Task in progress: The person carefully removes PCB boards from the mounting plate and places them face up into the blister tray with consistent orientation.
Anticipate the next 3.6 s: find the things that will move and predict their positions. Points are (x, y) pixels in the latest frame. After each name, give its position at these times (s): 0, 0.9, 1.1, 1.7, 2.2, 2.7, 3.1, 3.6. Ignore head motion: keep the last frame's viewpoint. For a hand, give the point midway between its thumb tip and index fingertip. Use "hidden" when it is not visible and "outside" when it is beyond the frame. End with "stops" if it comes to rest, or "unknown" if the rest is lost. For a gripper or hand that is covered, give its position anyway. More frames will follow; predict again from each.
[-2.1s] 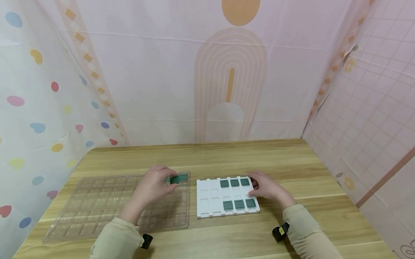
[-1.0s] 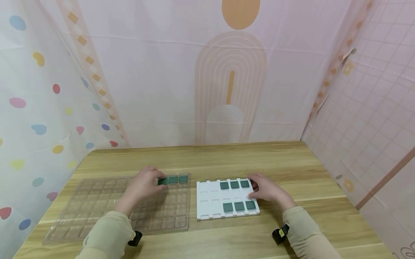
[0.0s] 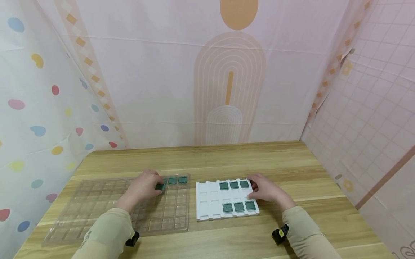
left hand: (154, 188) (154, 189) (154, 189) (154, 189) (155, 187) (161, 184) (168, 182) (176, 183)

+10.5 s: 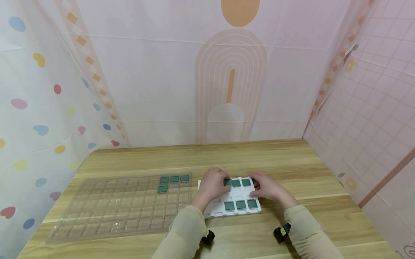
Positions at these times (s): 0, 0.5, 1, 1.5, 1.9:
small green square PCB: (228, 182) (228, 183) (226, 184) (219, 181) (213, 180)
left hand: (220, 182) (220, 183) (218, 183) (212, 181) (206, 180)

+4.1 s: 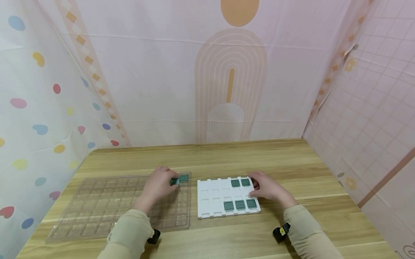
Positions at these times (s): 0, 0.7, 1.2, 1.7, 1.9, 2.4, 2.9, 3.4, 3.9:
left hand: (169, 181) (167, 184) (166, 185) (166, 186) (166, 186) (166, 186) (167, 184) (173, 181) (182, 184)

